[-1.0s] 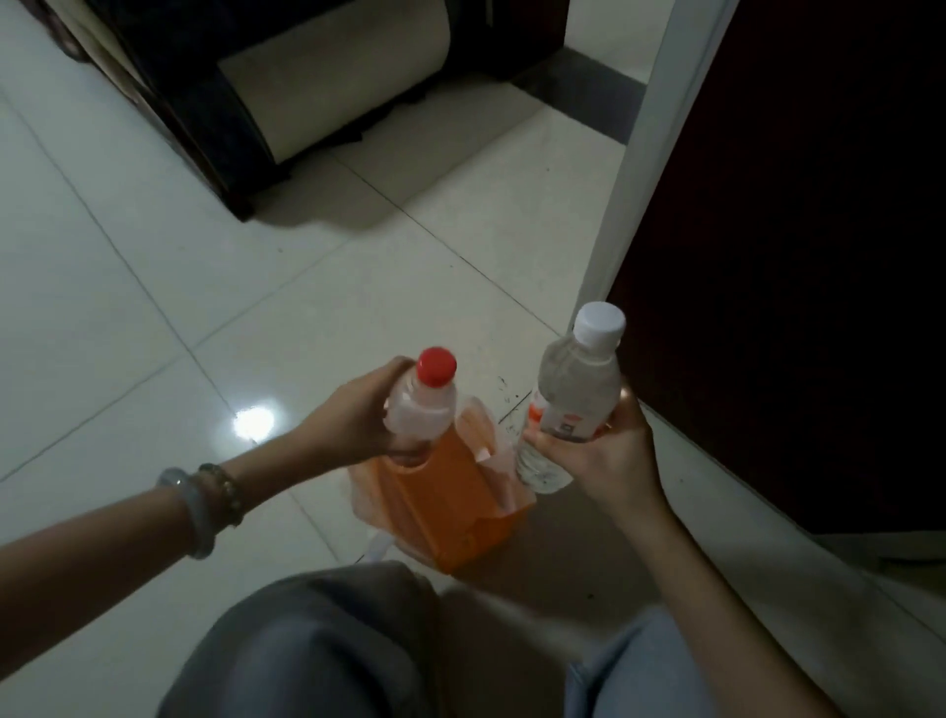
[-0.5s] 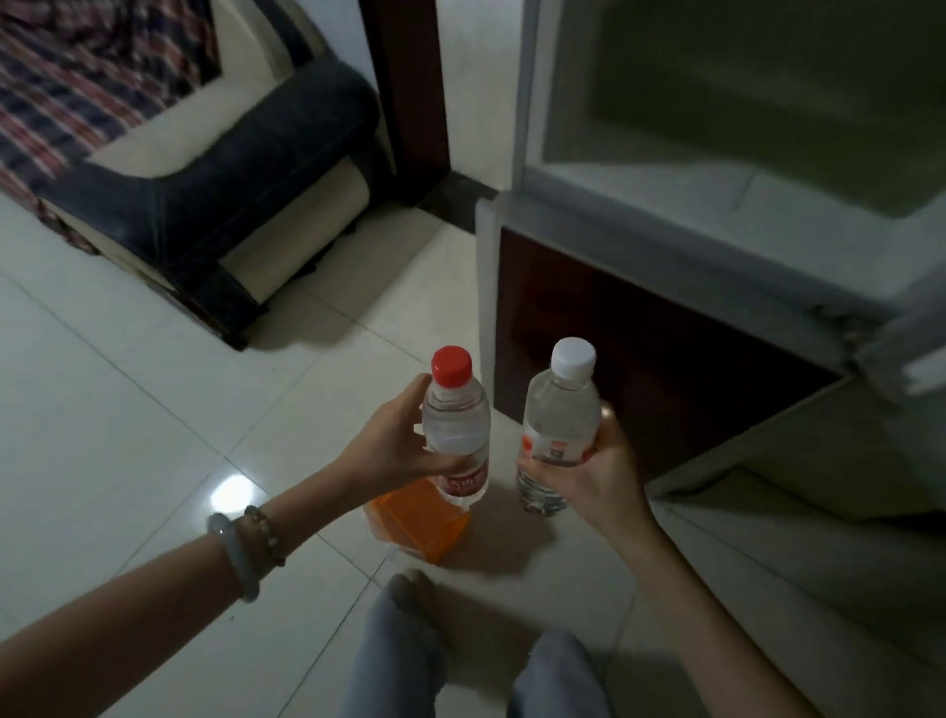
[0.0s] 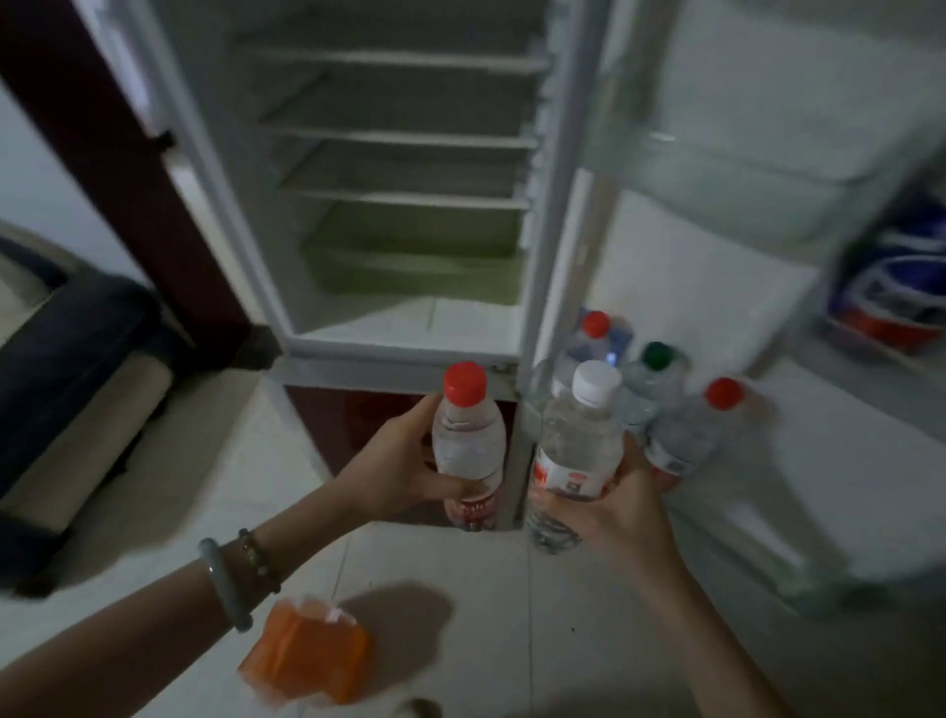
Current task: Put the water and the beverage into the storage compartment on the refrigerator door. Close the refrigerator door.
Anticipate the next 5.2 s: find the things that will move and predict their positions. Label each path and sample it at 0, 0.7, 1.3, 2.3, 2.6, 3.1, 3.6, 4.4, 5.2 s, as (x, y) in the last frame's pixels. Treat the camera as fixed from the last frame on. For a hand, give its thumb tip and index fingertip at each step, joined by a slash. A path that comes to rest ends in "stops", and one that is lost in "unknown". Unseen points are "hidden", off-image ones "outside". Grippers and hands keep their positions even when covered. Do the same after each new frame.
red-capped water bottle: (469, 449) (694, 459) (689, 461) (653, 440) (653, 440) (653, 440) (653, 440) hidden hidden
white-capped clear bottle: (575, 457) (775, 508) (759, 502) (722, 492) (722, 492) (722, 492) (722, 492) hidden hidden
upper refrigerator door: (769, 266) (769, 266) (769, 266) (769, 266) (797, 241) (755, 299) (602, 393) (380, 172) (413, 137)
left hand: (481, 489)/(478, 406) (789, 516)/(771, 457) (770, 505)/(748, 469) (769, 648)/(786, 588) (733, 646)/(762, 601) (586, 693)/(643, 641) outside/(347, 697) (81, 476)/outside (196, 274)/(186, 219)
right hand: (528, 504)/(566, 439) (772, 523)/(864, 509) (755, 509)/(867, 503) (914, 688)/outside outside outside outside (150, 458)/(121, 375) (259, 297)/(240, 237)

